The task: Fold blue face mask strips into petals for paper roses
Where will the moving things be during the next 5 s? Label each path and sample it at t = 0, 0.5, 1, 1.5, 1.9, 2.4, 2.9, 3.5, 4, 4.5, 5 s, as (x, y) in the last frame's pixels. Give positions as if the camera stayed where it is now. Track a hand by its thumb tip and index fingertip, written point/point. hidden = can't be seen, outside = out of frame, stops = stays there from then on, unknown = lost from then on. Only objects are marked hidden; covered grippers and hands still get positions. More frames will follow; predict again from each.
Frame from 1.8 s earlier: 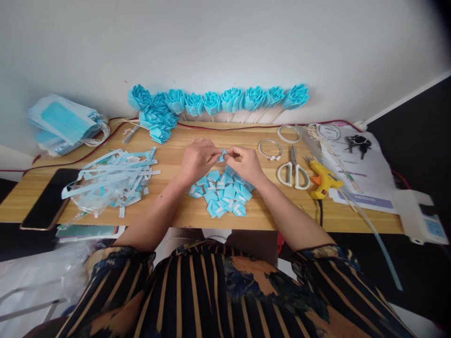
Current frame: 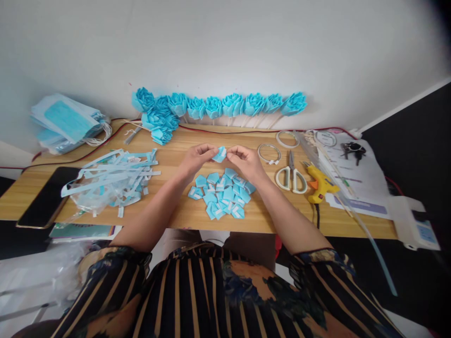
folded blue mask petal: (221, 154) (222, 162) (221, 162) (220, 159) (225, 147) (221, 146) (226, 145) (229, 148) (230, 147) (227, 149) (224, 146)
left hand: (221, 149)/(218, 156) (223, 159)/(220, 161) (223, 158)/(222, 157) (223, 153)/(221, 150) (222, 150)/(219, 152) (223, 155)/(225, 157) (221, 153)/(222, 155) (217, 156)/(221, 159) (221, 155)/(223, 156) (221, 152)/(220, 155) (217, 146)/(220, 156)

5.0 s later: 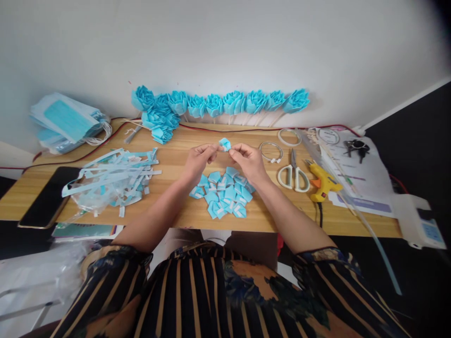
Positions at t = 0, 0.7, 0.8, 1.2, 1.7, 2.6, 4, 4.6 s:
left hand: (218, 144)/(221, 154) (222, 151)/(216, 155) (221, 150)/(215, 156) (224, 153)/(216, 158) (227, 154)/(221, 157) (220, 152)/(217, 157) (210, 139)/(210, 146) (224, 154)/(225, 155)

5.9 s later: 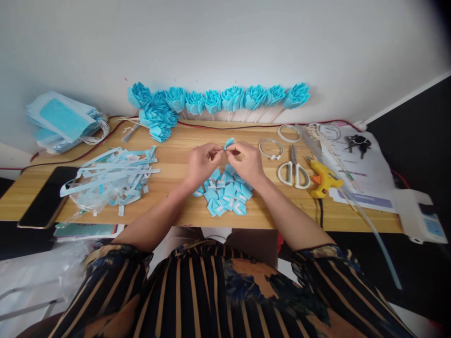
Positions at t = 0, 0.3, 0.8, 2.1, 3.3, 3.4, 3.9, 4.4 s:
folded blue mask petal: (229, 144) (228, 144) (224, 142) (225, 143) (220, 147) (220, 147) (220, 146) (220, 141)
left hand: (221, 152)/(223, 154) (220, 151)/(220, 156) (219, 145)/(219, 152) (224, 149)/(218, 156) (224, 151)/(219, 155) (224, 152)/(219, 155) (223, 152)/(220, 155) (219, 147)/(212, 155)
right hand: (229, 152)/(227, 156) (228, 152)/(226, 157) (228, 151)/(228, 154) (230, 148)/(233, 155) (227, 152)/(223, 154) (227, 152)/(223, 154) (227, 152)/(223, 153) (238, 141)/(236, 144)

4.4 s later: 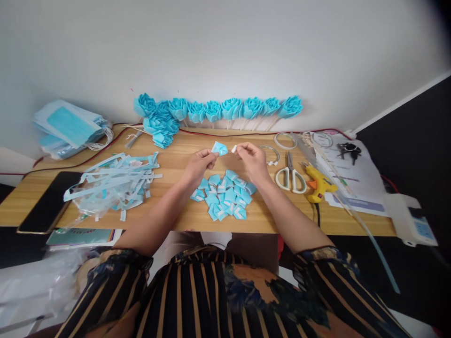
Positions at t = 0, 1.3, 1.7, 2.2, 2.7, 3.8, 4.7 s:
folded blue mask petal: (220, 148) hidden (202, 135) (204, 137) (210, 140) (193, 150) (193, 150)
right hand: (238, 148)/(235, 151) (135, 136)/(125, 136) (218, 134)/(218, 135) (206, 143)/(212, 146) (217, 143)/(219, 145) (200, 149)/(200, 151) (241, 178)/(234, 176)

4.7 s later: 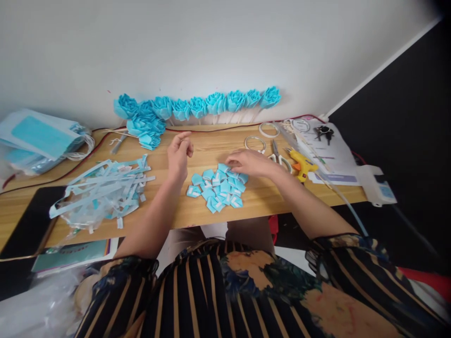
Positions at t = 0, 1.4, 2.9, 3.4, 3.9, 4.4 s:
left hand: (189, 137)/(190, 134) (215, 149)/(212, 154) (215, 153)/(211, 156) stops
right hand: (233, 169)/(226, 168) (216, 151)/(218, 153) (217, 152)/(215, 152) (218, 153)/(215, 155) stops

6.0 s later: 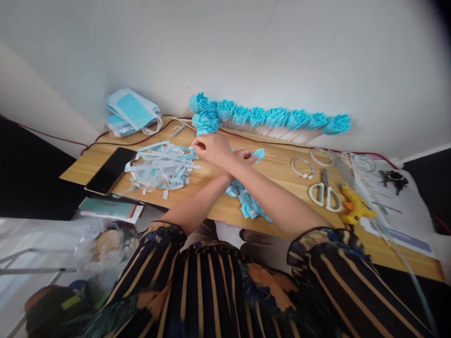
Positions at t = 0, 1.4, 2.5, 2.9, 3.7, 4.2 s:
right hand: (196, 146)/(193, 149) (237, 130)/(229, 114) (269, 157)/(270, 160) (271, 157)/(267, 158) (265, 161)/(261, 161) (266, 161)/(261, 162)

